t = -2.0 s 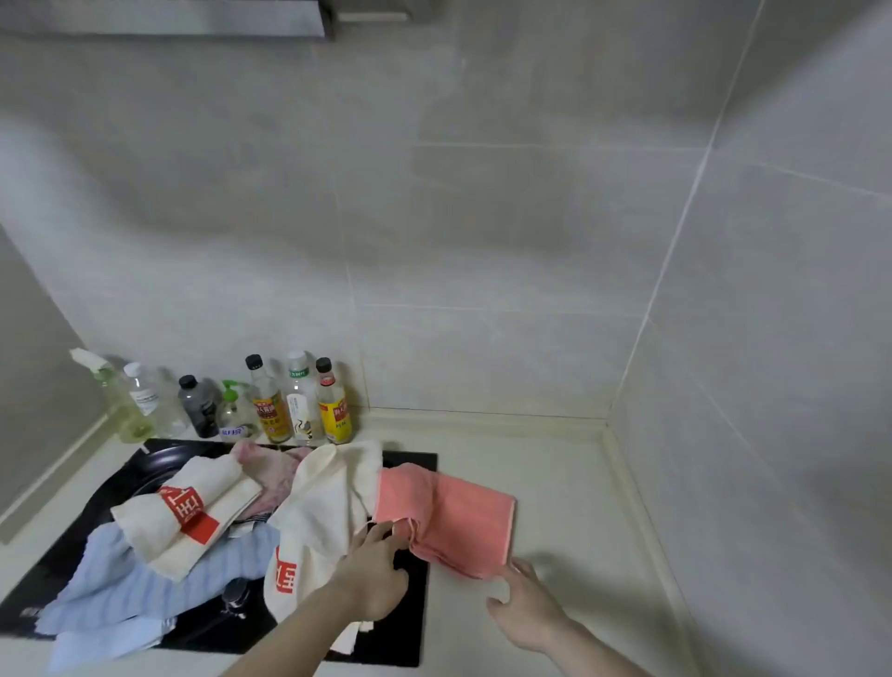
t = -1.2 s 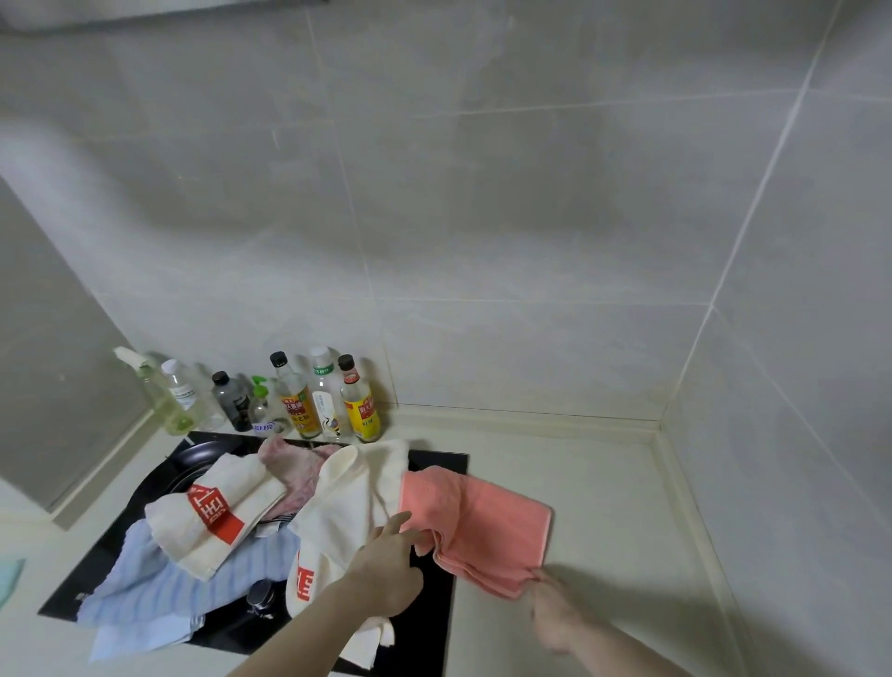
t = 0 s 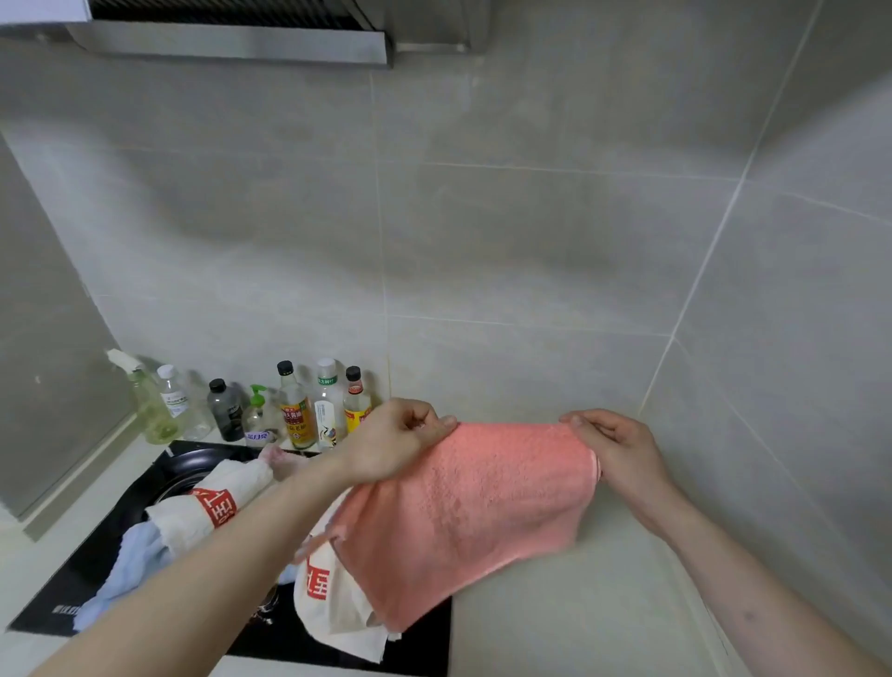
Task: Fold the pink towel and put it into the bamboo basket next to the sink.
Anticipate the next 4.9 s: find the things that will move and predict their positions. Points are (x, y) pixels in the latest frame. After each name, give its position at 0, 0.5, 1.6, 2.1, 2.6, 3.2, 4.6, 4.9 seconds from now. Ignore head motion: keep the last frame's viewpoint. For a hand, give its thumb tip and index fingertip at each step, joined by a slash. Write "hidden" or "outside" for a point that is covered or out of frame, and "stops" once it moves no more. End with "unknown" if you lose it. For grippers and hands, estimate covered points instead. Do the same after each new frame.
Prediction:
coral pink towel: (467, 505) (438, 555) (431, 576) (425, 581) (420, 616) (333, 564) (359, 518) (405, 506)
left hand: (456, 417)/(427, 444) (403, 460)/(397, 455) outside/(368, 661) (356, 665)/(367, 642) (384, 525)/(388, 528) (330, 435)/(334, 450) (312, 380)/(300, 392) (354, 378)/(330, 403)
right hand: (571, 420)/(561, 421) (513, 453)/(513, 450) (500, 659)/(498, 629) (497, 666)/(493, 634) (440, 641)/(452, 586) (308, 599)/(336, 552) (478, 387)/(486, 410) (506, 401)/(527, 426)

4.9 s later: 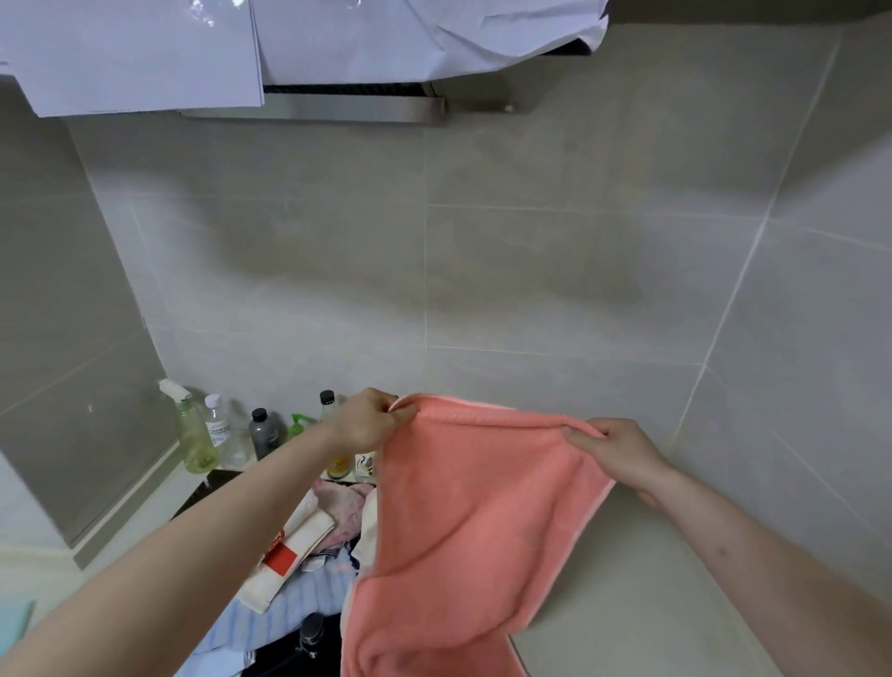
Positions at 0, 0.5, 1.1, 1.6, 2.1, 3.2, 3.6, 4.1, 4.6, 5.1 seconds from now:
coral pink towel: (467, 530) (570, 443) (670, 405) (647, 649) outside (597, 666) (589, 660) (585, 650) (586, 658) (604, 670)
left hand: (415, 405)/(393, 429) (501, 265)/(511, 270) (569, 293)/(549, 337) (534, 627)/outside outside (517, 544)/(516, 549) (511, 547)/(513, 550) (511, 551)/(515, 543) (530, 561)/(534, 554) (531, 552)/(538, 549)
right hand: (560, 428)/(579, 453) (699, 285)/(688, 278) (778, 313)/(777, 336) (736, 652)/(723, 659) outside (663, 589)/(665, 592) (659, 595)/(654, 593) (651, 591)/(650, 585) (647, 598)/(639, 592) (670, 595)/(667, 588)

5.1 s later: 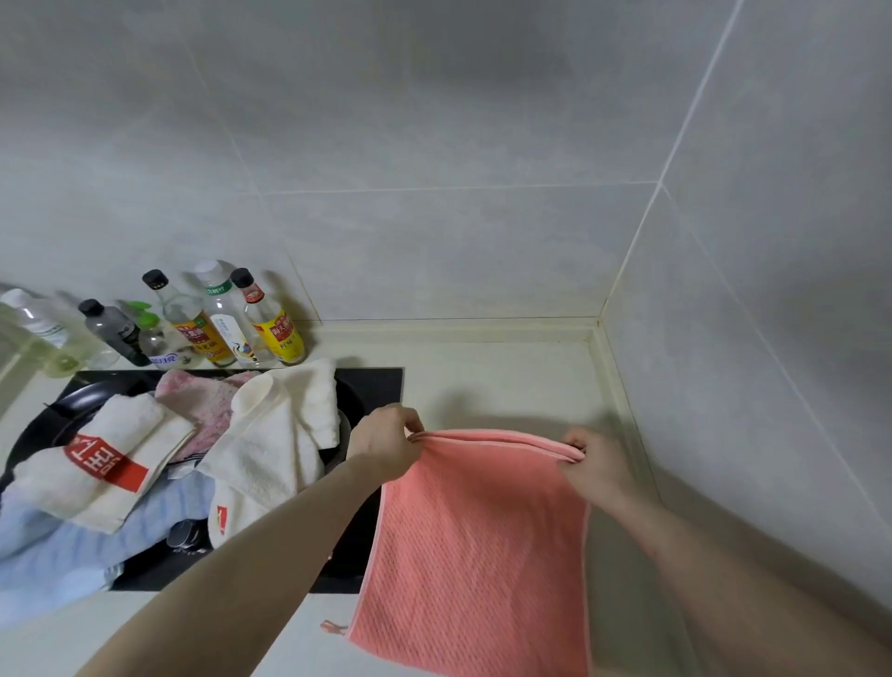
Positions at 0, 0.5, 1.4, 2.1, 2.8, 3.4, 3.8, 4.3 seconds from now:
coral pink towel: (481, 551) (475, 613) (475, 607) (474, 617) (480, 603) (485, 612) (501, 607) (505, 613)
left hand: (414, 439)/(422, 436) (374, 596)/(386, 585) outside/(455, 628) (396, 671)/(414, 630) outside/(498, 625) (458, 662)/(477, 596) (441, 667)/(455, 603) (425, 664)/(440, 606)
right hand: (570, 467)/(565, 462) (569, 624)/(555, 621) outside outside/(575, 665) (569, 663)/(589, 643) (561, 611)/(573, 594) (582, 589)/(590, 590) (570, 581)/(568, 578)

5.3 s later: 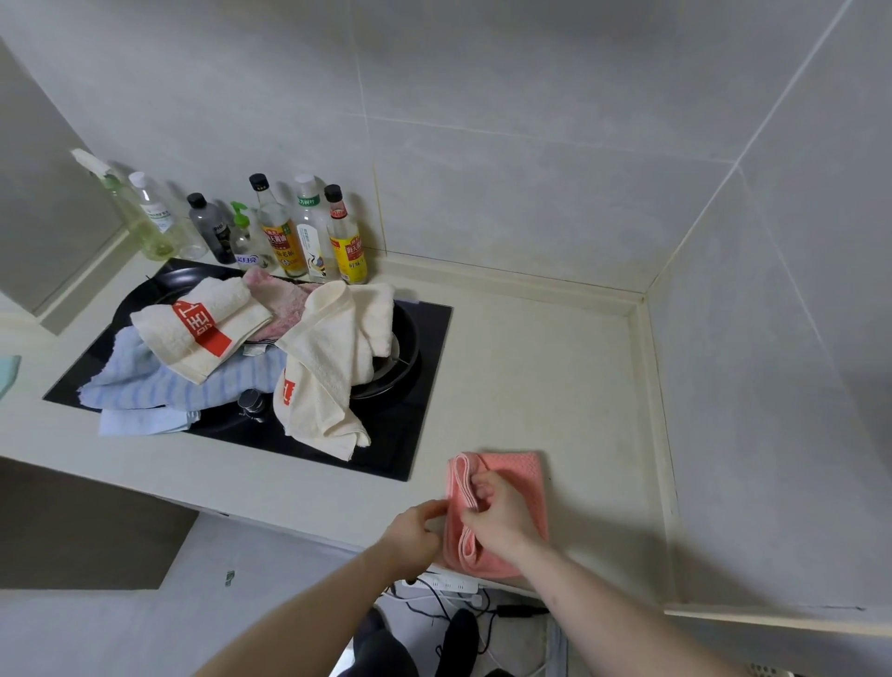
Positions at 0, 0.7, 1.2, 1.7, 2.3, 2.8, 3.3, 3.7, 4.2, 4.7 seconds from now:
coral pink towel: (502, 505) (496, 512) (498, 513) (497, 516) (499, 514) (500, 502) (502, 508) (507, 520) (500, 528) (500, 525)
left hand: (434, 537)/(453, 505) (455, 540)/(476, 496) (454, 519)/(463, 481) (459, 481)/(444, 467) (462, 475)/(463, 471) (465, 467)/(472, 456) (463, 478)/(467, 468) (453, 512)/(474, 504) (459, 550)/(465, 545) (476, 538)/(483, 501)
right hand: (462, 514)/(469, 484) (512, 546)/(509, 508) (525, 515)/(524, 497) (523, 481)/(525, 477) (522, 475)/(528, 478) (537, 484)/(540, 468) (530, 500)/(531, 476) (547, 535)/(540, 516) (542, 567)/(537, 557) (522, 542)/(522, 543)

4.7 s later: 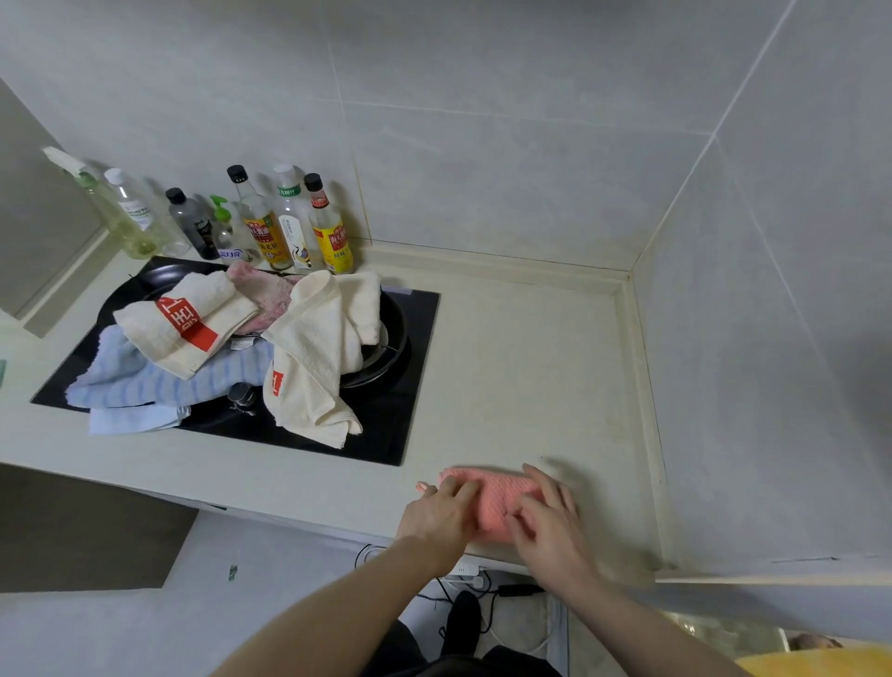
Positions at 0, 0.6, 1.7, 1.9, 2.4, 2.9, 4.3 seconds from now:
coral pink towel: (492, 503) (487, 499) (493, 506) (493, 505) (446, 470) (317, 481) outside
left hand: (469, 517)/(475, 480) (472, 517)/(474, 478) (467, 520)/(438, 495) (463, 516)/(446, 506) (409, 472)/(396, 478) (260, 489)/(263, 497) outside
right hand: (514, 517)/(514, 518) (512, 523)/(512, 476) (509, 534)/(539, 480) (516, 534)/(529, 490) (473, 486)/(478, 457) (342, 492)/(359, 457) outside

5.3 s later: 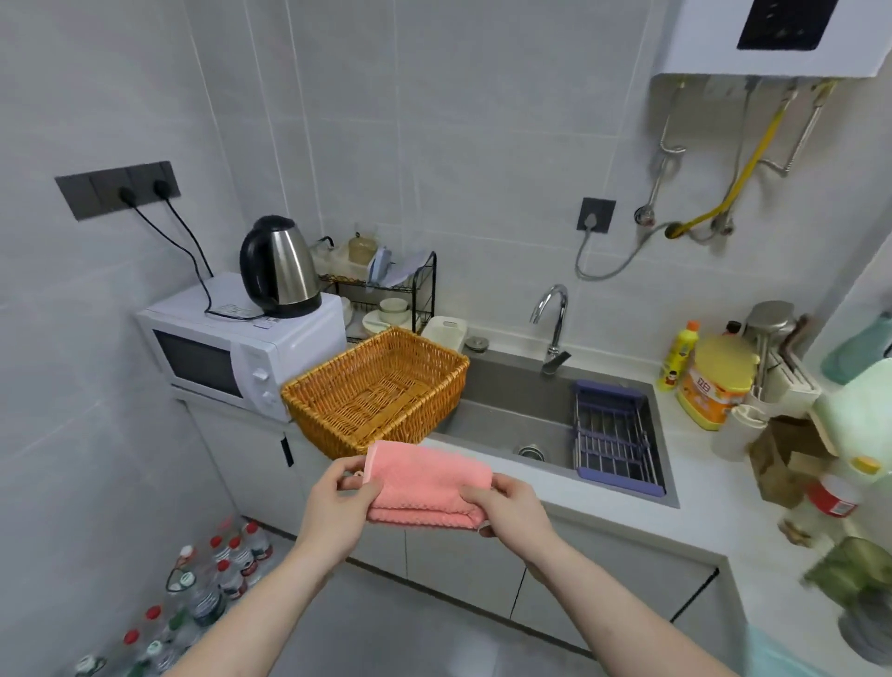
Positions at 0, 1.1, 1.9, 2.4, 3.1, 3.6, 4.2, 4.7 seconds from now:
coral pink towel: (425, 484) (387, 366) (409, 377) (409, 372) (410, 375) (405, 366) stops
left hand: (380, 478)/(376, 461) (358, 347)/(361, 343) (384, 369)/(389, 355) (379, 377)/(403, 352) (368, 392)/(403, 363) (367, 373)/(400, 353) (360, 356)/(386, 336) (391, 363)/(416, 339)
right hand: (464, 493)/(465, 494) (402, 364)/(414, 369) (415, 375)/(435, 382) (415, 372)/(438, 376) (408, 393)/(420, 370) (406, 386)/(420, 362) (388, 372)/(404, 348) (422, 391)/(441, 366)

